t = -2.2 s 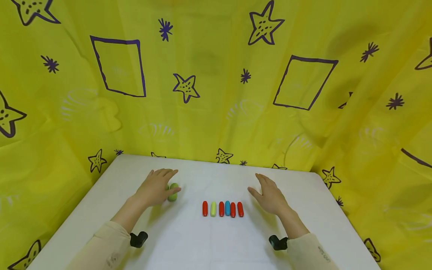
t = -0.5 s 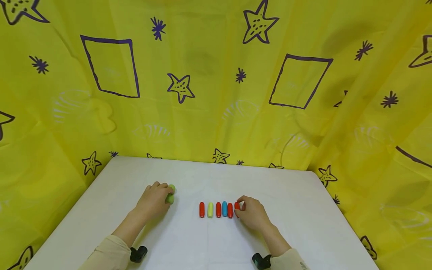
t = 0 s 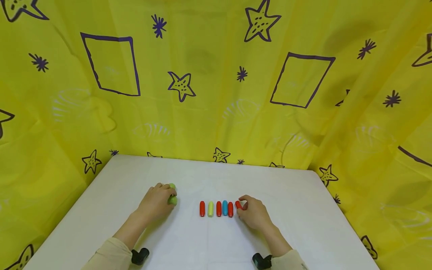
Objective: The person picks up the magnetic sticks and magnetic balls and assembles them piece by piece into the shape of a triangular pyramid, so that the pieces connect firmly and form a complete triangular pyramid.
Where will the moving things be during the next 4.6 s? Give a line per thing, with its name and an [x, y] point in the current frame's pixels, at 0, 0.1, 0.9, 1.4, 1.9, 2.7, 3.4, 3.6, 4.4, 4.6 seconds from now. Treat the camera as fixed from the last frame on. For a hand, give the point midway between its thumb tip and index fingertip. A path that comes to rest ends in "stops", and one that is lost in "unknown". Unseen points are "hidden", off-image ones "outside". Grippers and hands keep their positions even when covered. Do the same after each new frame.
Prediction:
green magnetic ball: [173, 200] [174, 201] [189, 212] [197, 219] [203, 223] stops
red magnetic stick: [239, 205] [239, 206] [235, 203] [226, 211] [216, 223] stops
left hand: [177, 201] [178, 202] [193, 213] [202, 222] [208, 226] stops
right hand: [242, 207] [243, 207] [239, 204] [228, 211] [218, 225] [222, 216] [237, 205] [236, 206] [235, 208] [233, 208]

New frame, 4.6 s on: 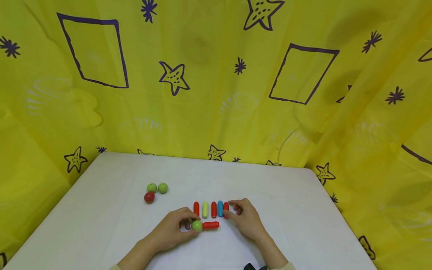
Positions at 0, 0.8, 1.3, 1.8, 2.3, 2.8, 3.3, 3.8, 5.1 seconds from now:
red magnetic stick: [211, 225] [211, 225] [211, 225] [212, 226] [213, 227] [214, 226] [216, 224] [212, 224] [206, 212]
red magnetic stick: [226, 208] [230, 207] [230, 206] [223, 204] [210, 214] [205, 219] [201, 220] [197, 219] [190, 220]
right hand: [228, 208] [231, 208] [232, 202] [227, 201] [214, 212] [208, 219] [204, 222] [224, 204] [208, 226]

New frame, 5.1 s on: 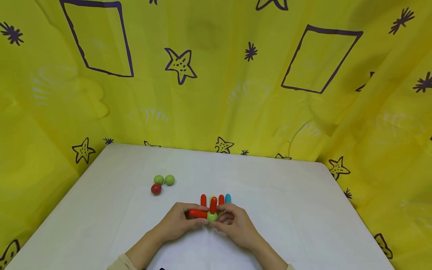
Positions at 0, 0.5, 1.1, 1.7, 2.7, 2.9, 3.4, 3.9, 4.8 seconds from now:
red magnetic ball: [156, 189] [156, 189] [156, 189] [156, 190] [169, 187] [178, 195] [186, 204] [189, 213] [191, 217]
left hand: [211, 218] [209, 218] [196, 201] [161, 188] [173, 188] [182, 194] [191, 206] [196, 214] [197, 218]

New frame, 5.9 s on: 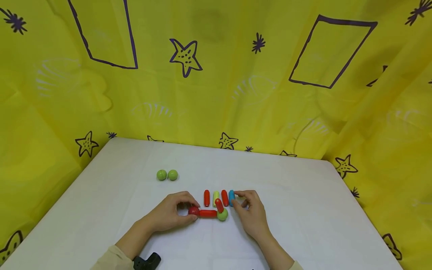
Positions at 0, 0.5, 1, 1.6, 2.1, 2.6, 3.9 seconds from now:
blue magnetic stick: [232, 198] [231, 197] [237, 198] [237, 192] [220, 194] [200, 206] [202, 205]
right hand: [236, 198] [235, 196] [240, 197] [241, 189] [225, 192] [203, 205] [224, 216]

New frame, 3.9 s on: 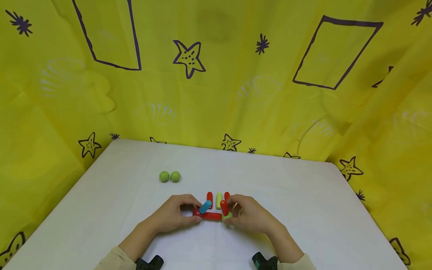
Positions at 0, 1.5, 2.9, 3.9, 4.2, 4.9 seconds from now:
green magnetic ball: [227, 218] [232, 232] [236, 231] stops
red magnetic stick: [225, 208] [228, 217] [230, 217] [229, 217] [229, 216] [225, 218]
red magnetic stick: [213, 217] [217, 233] [222, 236] stops
red magnetic ball: [198, 214] [203, 230] [207, 241] [208, 242] [207, 243] [208, 247]
blue magnetic stick: [205, 207] [208, 218] [209, 225] [209, 226] [209, 226] [208, 230]
green magnetic ball: [164, 176] [164, 176] hidden [167, 176] [181, 182] [214, 206]
left hand: [205, 216] [211, 229] [181, 181] [171, 175] [186, 182] [219, 207]
right hand: [228, 218] [234, 233] [238, 232] [237, 232] [236, 231] [234, 229]

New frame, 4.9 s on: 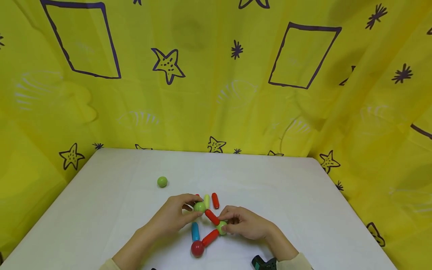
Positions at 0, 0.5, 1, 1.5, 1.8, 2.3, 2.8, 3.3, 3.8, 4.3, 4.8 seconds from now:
green magnetic ball: [222, 228] [224, 224] [223, 220] stops
red magnetic stick: [211, 238] [215, 236] [221, 235] [222, 236] [222, 236] [222, 235] [221, 234] [218, 232] stops
red magnetic ball: [197, 248] [205, 251] [219, 253] [221, 254] [222, 253] [221, 253] [219, 252] [211, 248] stops
blue magnetic stick: [196, 232] [199, 236] [206, 243] [207, 244] [208, 245] [208, 242] [207, 240] [202, 233] stops
green magnetic ball: [200, 207] [198, 211] [195, 224] [195, 229] [194, 230] [195, 229] [195, 228] [194, 219] stops
left hand: [206, 208] [205, 214] [201, 228] [207, 242] [208, 244] [208, 242] [207, 239] [200, 222] [198, 220] stops
right hand: [222, 228] [222, 221] [222, 217] [223, 217] [223, 217] [222, 217] [223, 217] [223, 216] [223, 209] [223, 200] [217, 198]

